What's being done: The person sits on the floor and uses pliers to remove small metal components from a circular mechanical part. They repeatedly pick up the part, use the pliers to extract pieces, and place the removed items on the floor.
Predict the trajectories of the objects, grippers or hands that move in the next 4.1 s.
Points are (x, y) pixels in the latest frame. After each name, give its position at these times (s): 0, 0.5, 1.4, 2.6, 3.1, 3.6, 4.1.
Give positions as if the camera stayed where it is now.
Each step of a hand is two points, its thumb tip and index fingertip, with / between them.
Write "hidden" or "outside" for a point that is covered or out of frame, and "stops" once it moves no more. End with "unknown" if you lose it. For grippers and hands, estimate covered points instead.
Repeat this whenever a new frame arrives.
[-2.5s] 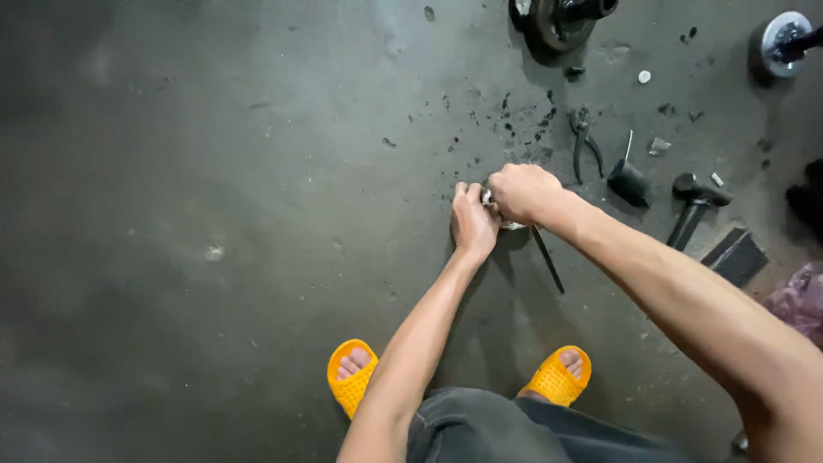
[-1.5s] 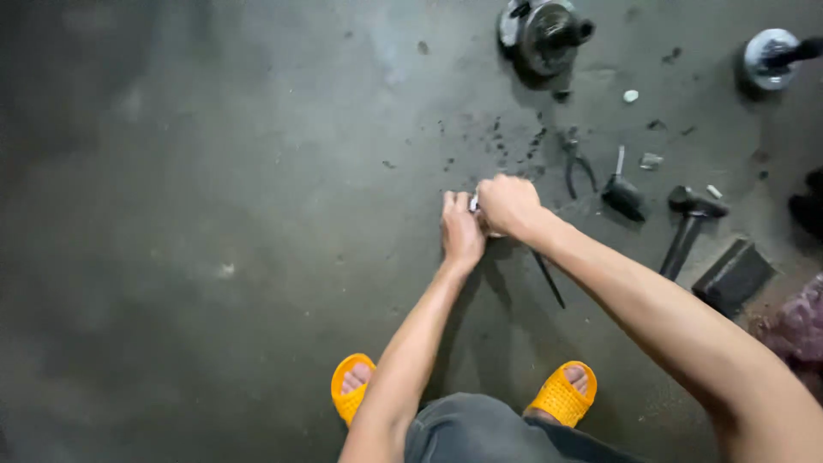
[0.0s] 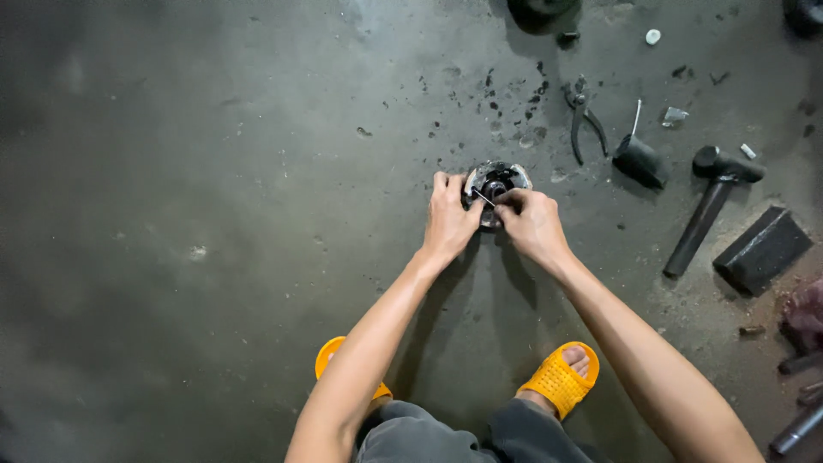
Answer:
right hand: (501, 211)/(497, 202) (497, 208)/(494, 208) (517, 157)/(520, 162) (509, 209)/(508, 204) (503, 209)/(497, 203) (497, 184)/(499, 189) (554, 182)/(559, 174)

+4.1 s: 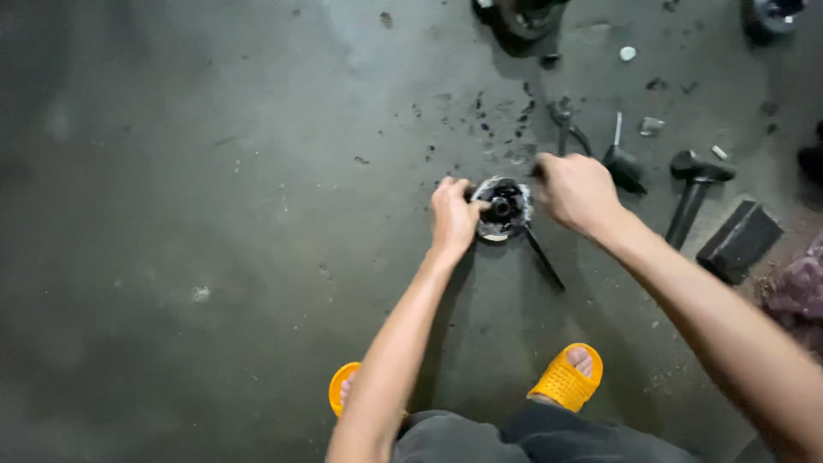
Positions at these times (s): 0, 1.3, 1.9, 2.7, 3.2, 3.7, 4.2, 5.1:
round metal clutch assembly: (499, 208) (486, 177) (483, 180) (497, 174) stops
thin metal hook rod: hidden (513, 193) (499, 180) (551, 187) (532, 196) (577, 214) hidden hidden
black pliers: (567, 127) (567, 127) (567, 127) (567, 127) (567, 127) (567, 127) (569, 120) (579, 203)
small metal spring: hidden hidden hidden (480, 179) (489, 191) (437, 199) (479, 205) (494, 221)
left hand: (490, 205)/(475, 195) (488, 207)/(472, 161) (487, 204)/(475, 162) (485, 183)/(478, 174) (483, 196)/(478, 193) (446, 199)/(441, 197) (478, 201)/(475, 200) (499, 230)/(498, 216)
right hand: (549, 185)/(553, 177) (514, 202)/(515, 197) (501, 184)/(499, 179) (542, 186)/(538, 184) (500, 190)/(500, 186) (570, 215)/(578, 211) (559, 139)/(585, 114) (564, 209)/(552, 210)

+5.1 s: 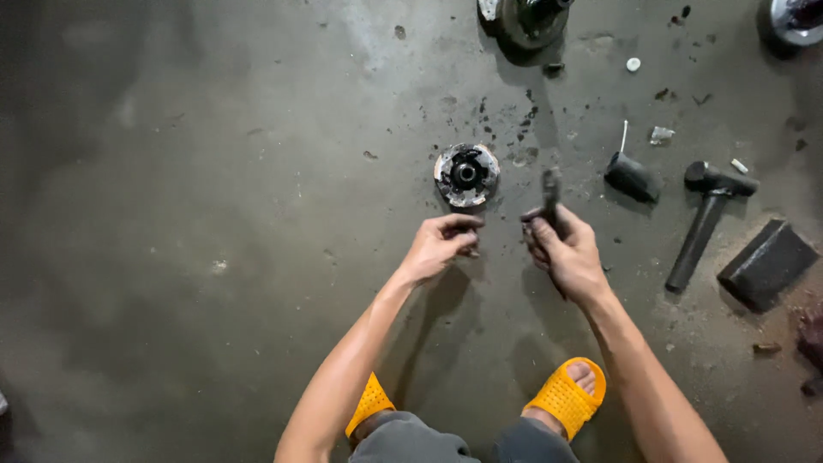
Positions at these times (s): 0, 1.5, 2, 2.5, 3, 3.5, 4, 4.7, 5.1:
round metal clutch assembly: (467, 175) (467, 175) (462, 185) (466, 187) (472, 189) (481, 205) (494, 212) stops
thin metal hook rod: hidden (580, 240) (580, 240) (580, 240) (578, 240) (576, 240) (533, 206) (501, 228) (495, 228)
black pliers: (550, 212) (497, 268) (522, 239) (509, 214) (546, 173) (565, 151) stops
left hand: (477, 238)/(478, 224) (471, 228)/(472, 220) (473, 206)/(471, 204) (477, 206)/(476, 204) (480, 215)/(475, 198) (465, 239)/(509, 187) (457, 222)/(453, 197) (481, 216)/(471, 199) (481, 216)/(472, 199)
right hand: (536, 218)/(525, 220) (490, 274)/(486, 292) (510, 244)/(496, 254) (502, 221)/(495, 242) (538, 189)/(555, 174) (577, 255)/(589, 247) (531, 216)/(541, 209) (512, 238)/(509, 237) (505, 239)/(499, 235)

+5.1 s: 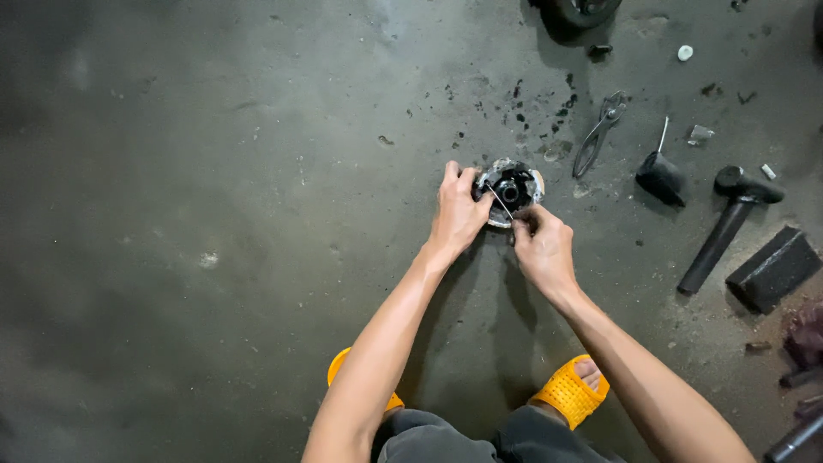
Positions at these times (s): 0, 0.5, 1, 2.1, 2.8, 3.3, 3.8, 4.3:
round metal clutch assembly: (509, 193) (508, 196) (495, 207) (504, 176) (496, 170) (498, 169) (492, 167) (489, 165)
thin metal hook rod: (507, 212) (509, 210) hidden hidden (617, 234) stops
black pliers: (599, 134) (599, 134) (599, 134) (606, 151) (586, 198) (596, 186) (594, 190) (554, 186)
left hand: (491, 197)/(482, 178) (490, 196)/(481, 181) (480, 189)/(473, 182) (458, 164)/(468, 136) (505, 203)/(489, 135) (509, 202)/(491, 134) (499, 208)/(481, 133) (496, 199)/(479, 139)
right hand: (520, 226)/(512, 220) (521, 220)/(514, 215) (490, 186)/(492, 187) (591, 168)/(595, 167) (577, 179)/(563, 185) (587, 158)/(566, 177) (585, 166)/(571, 182) (541, 173)/(537, 186)

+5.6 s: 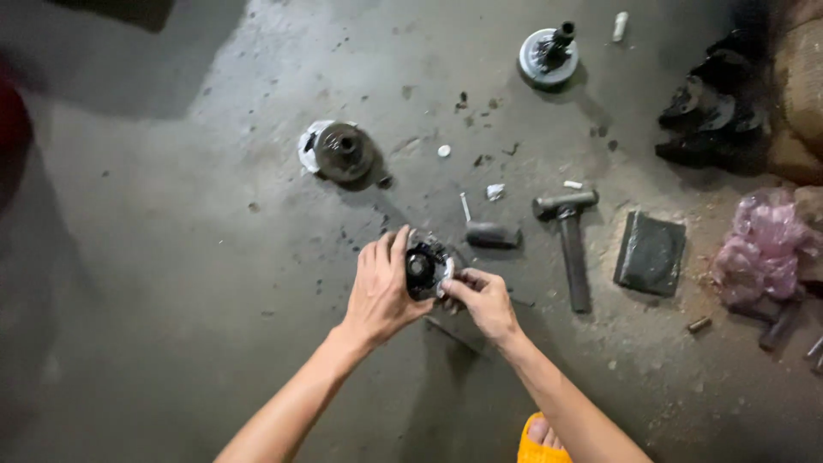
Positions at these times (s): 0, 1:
round metal clutch assembly: (423, 268) (504, 49)
left hand: (426, 298)/(403, 224) (433, 287)/(437, 270)
right hand: (444, 285)/(445, 285) (489, 229)/(487, 206)

